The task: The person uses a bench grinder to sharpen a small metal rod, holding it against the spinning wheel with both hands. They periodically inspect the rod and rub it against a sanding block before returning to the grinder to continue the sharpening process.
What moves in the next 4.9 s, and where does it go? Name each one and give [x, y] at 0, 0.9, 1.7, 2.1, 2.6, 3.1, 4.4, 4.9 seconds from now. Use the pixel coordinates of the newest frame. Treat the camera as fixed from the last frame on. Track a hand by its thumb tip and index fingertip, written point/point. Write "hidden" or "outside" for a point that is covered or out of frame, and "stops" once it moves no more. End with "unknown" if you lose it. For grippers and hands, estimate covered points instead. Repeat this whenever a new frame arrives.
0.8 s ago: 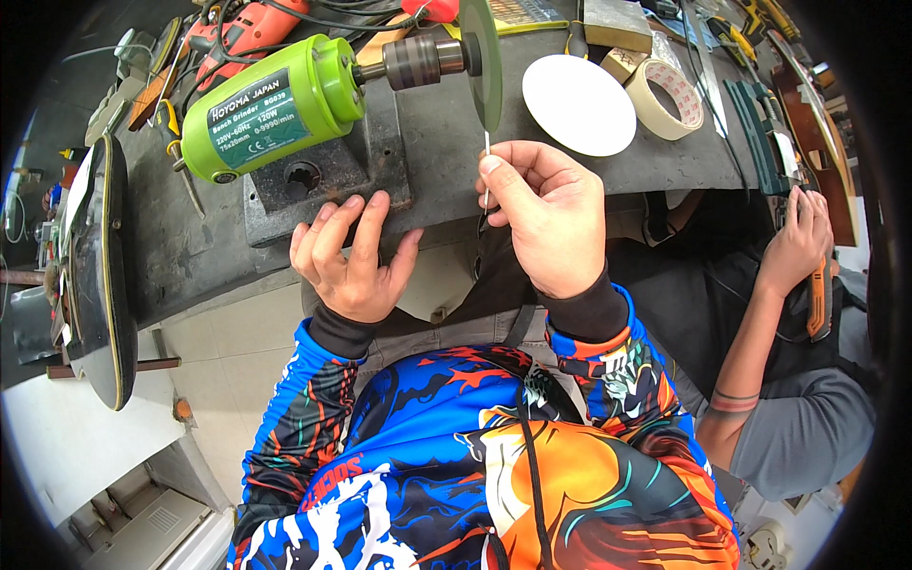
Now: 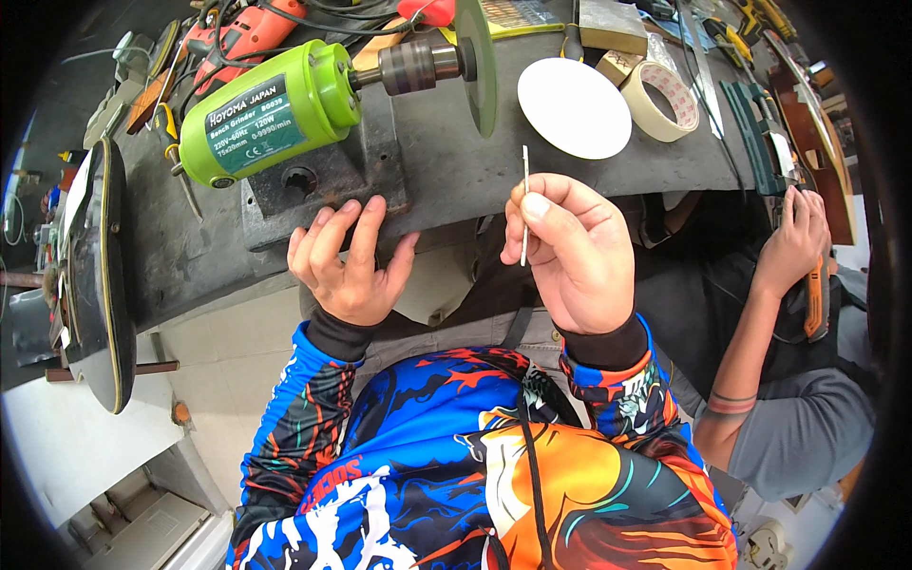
small thin metal rod: [526, 204] hidden [486, 176] stops
right hand: [532, 199]/[508, 193] [610, 125]/[614, 129] [487, 172]/[484, 169] [485, 170]/[481, 168] stops

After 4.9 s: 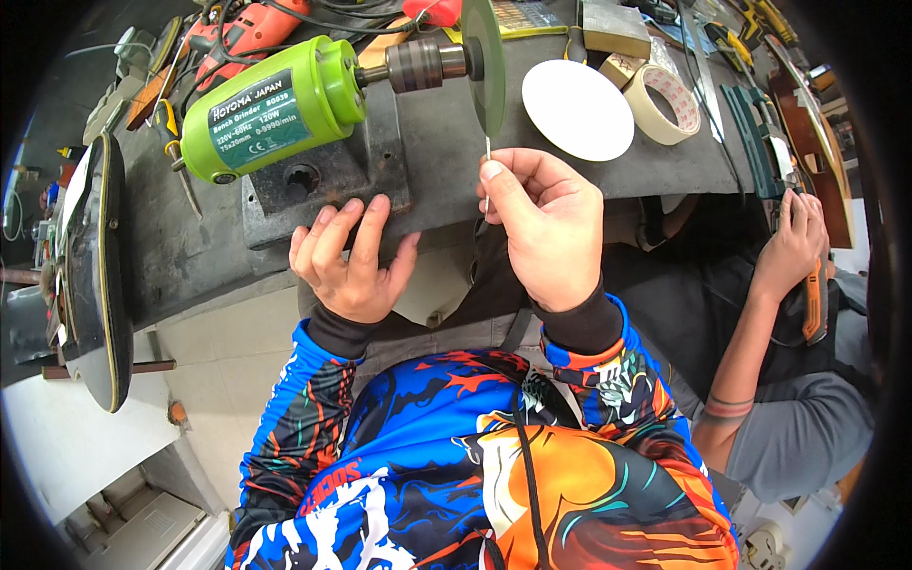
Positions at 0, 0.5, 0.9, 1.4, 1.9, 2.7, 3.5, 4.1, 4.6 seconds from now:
small thin metal rod: [487, 175] [489, 174] [487, 174] [542, 226] [556, 284] [554, 295] [497, 175] [490, 172] [490, 172]
left hand: [406, 236]/[380, 201] [406, 235]/[381, 201] [404, 235]/[379, 201] [405, 235]/[379, 200] [489, 320]/[463, 253] [528, 327]/[531, 266] [490, 225]/[487, 191] [486, 216]/[482, 181] unknown
right hand: [488, 166]/[481, 164] [488, 166]/[481, 165] [485, 166]/[481, 166] [544, 229]/[531, 212] [562, 293]/[538, 267] [564, 302]/[538, 278] [498, 179]/[491, 174] [493, 170]/[485, 168] [491, 169]/[483, 168]

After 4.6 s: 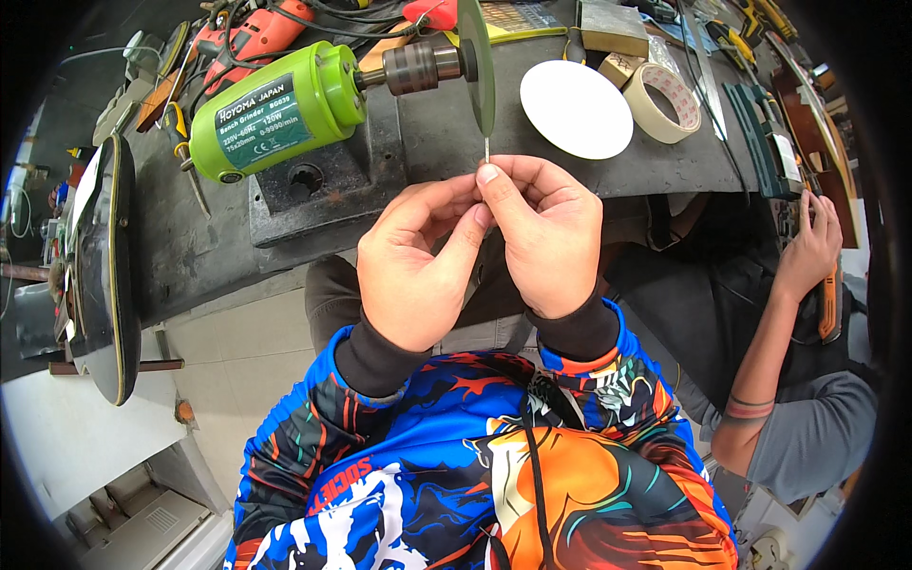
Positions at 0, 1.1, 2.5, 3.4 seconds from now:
small thin metal rod: [487, 171] [486, 169] [487, 172] [536, 231]
right hand: [488, 169]/[481, 168] [489, 165]/[478, 166] [489, 165]/[482, 166] [550, 235]/[518, 225]

